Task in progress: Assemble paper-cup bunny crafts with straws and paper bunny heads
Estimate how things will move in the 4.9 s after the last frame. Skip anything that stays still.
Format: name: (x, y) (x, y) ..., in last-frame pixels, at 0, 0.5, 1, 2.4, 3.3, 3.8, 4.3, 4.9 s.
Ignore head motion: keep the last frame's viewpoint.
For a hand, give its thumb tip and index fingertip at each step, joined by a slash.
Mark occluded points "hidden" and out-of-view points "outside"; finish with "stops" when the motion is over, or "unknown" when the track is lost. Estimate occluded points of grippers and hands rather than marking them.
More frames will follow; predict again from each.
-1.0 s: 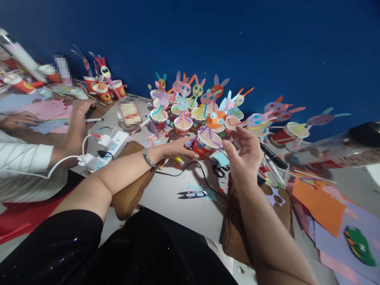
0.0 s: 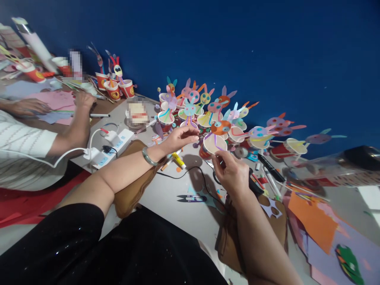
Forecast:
red paper-cup bunny with orange head and light blue ears: (214, 142) (211, 144) (210, 145) (223, 143) (298, 150) (293, 149) (290, 150) (290, 151)
left hand: (199, 140)/(199, 134) (202, 147)/(198, 145) (202, 149)/(196, 147) (193, 146)/(195, 144) (193, 147)/(194, 148) stops
right hand: (213, 155)/(213, 157) (208, 156)/(211, 159) (206, 159)/(209, 164) (219, 157)/(219, 156) (287, 155)/(287, 157) (282, 157)/(283, 158) (283, 159)/(293, 154) (257, 159)/(258, 163)

